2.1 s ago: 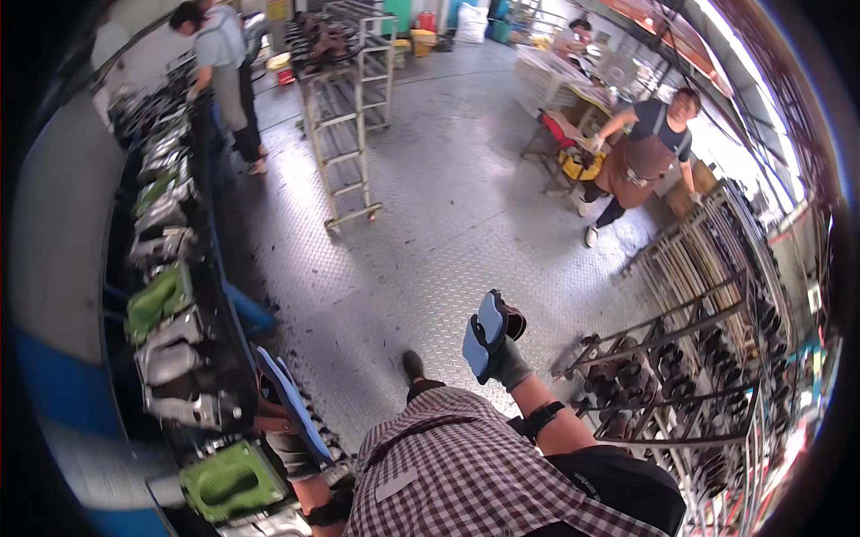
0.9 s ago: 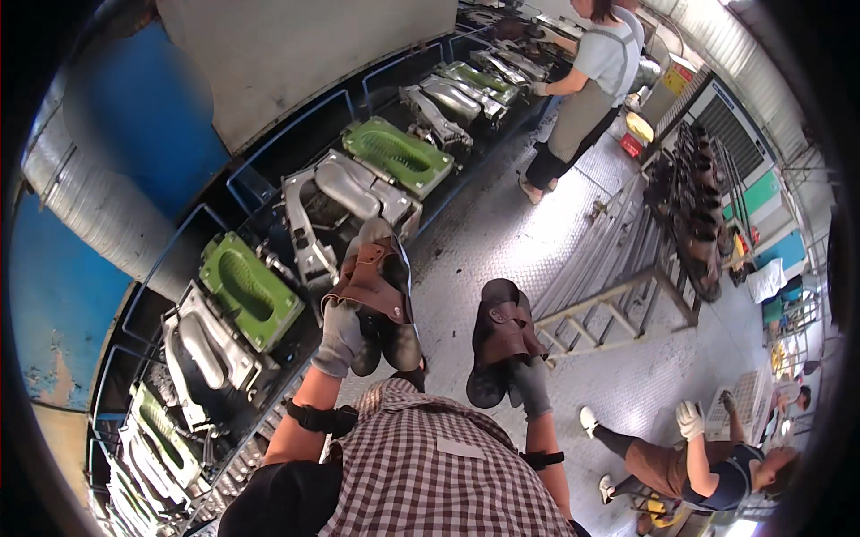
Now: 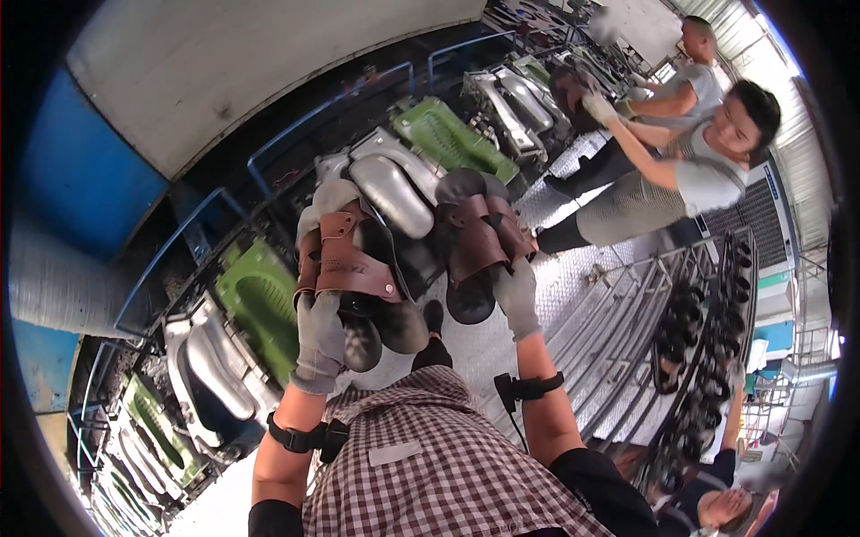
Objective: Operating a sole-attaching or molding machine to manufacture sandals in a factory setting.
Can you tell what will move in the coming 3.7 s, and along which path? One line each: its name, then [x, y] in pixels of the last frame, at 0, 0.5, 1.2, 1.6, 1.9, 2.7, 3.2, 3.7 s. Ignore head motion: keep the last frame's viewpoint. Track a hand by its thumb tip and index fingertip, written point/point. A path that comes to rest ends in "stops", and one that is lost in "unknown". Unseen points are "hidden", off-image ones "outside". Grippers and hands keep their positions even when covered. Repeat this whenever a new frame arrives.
brown sandal upper with blue insole: [370, 266] [520, 88] [460, 105] [384, 123] [370, 164] [368, 196] [365, 176] [381, 191]
brown sandal upper with blue insole: [325, 273] [486, 105] [529, 75] stops
brown sandal upper with blue insole: [466, 246] [539, 103] [543, 72] stops
brown sandal upper with blue insole: [505, 235] [556, 103] [570, 82] stops
left hand: [333, 283]/[332, 262] [516, 94]/[503, 107] [466, 145]/[463, 145] [354, 191]/[363, 196] [367, 231]/[390, 222] [388, 266]/[411, 242] [358, 253]/[383, 224] [368, 235]/[386, 223]
right hand: [497, 268]/[507, 250] [559, 114]/[566, 114] [489, 153]/[478, 144] [422, 140]/[416, 132] [407, 215]/[385, 200] [414, 235]/[393, 226] [394, 220]/[379, 213] [416, 239]/[407, 226]

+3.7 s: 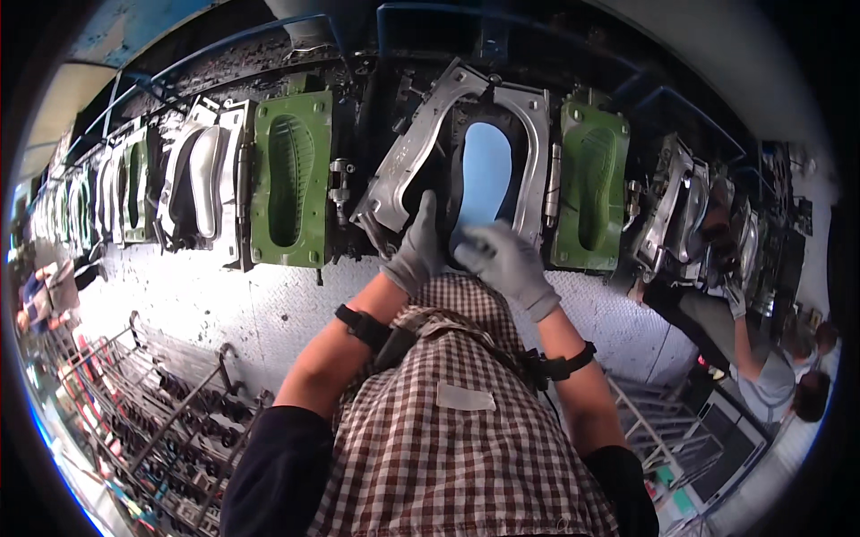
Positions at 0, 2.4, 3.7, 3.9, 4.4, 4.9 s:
brown sandal upper with blue insole: [484, 177] [532, 169] stops
brown sandal upper with blue insole: [715, 212] [684, 229] [707, 234] stops
brown sandal upper with blue insole: [723, 226] [723, 226] [728, 238] [729, 240] [757, 254] [760, 290]
brown sandal upper with blue insole: [732, 249] [732, 249] [732, 249] [732, 249] [749, 269] [761, 283]
left hand: [437, 194]/[466, 191] [659, 281]/[661, 274] [712, 256]/[720, 228] [711, 236]/[705, 228] [741, 263]/[736, 245] [738, 277]/[730, 263]
right hand: [469, 244]/[477, 221] [673, 269]/[671, 264] [745, 266]/[756, 260] [739, 257]/[746, 246] [747, 272]/[745, 264] [745, 306]/[745, 301]

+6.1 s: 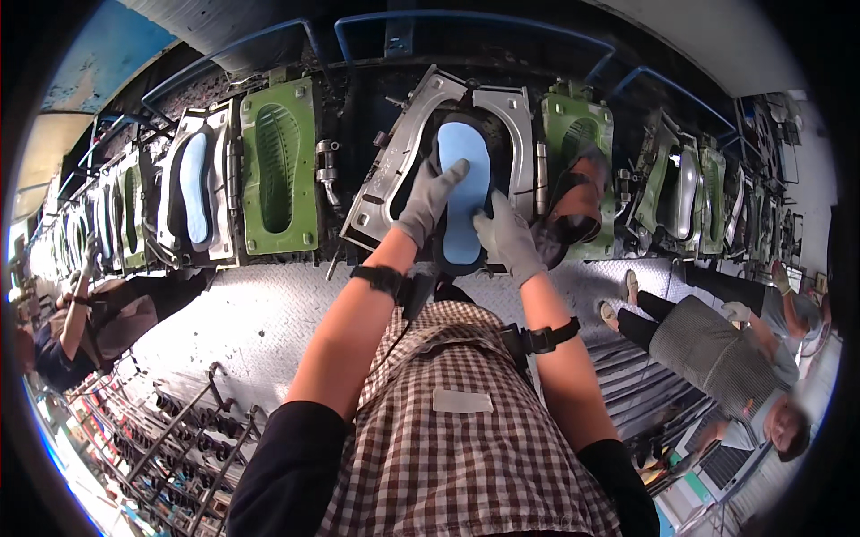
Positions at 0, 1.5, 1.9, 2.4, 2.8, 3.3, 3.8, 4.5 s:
brown sandal upper with blue insole: [464, 191] [481, 170] stops
brown sandal upper with blue insole: [575, 204] [689, 219] [727, 214] [719, 200] [698, 220] [713, 204] [726, 218] [726, 283]
left hand: [464, 162]/[448, 151] [652, 233]/[661, 219] [684, 188]/[667, 180] [670, 257]/[664, 245] [667, 222]/[651, 215] [689, 183]/[671, 165] [686, 231]/[666, 214] [488, 422]/[473, 409]
right hand: [484, 212]/[492, 195] [664, 260]/[659, 239] [721, 231]/[722, 222] [677, 219]/[673, 212] [680, 220]/[682, 203] [693, 204]/[700, 183] [688, 234]/[680, 219] [533, 428]/[534, 417]

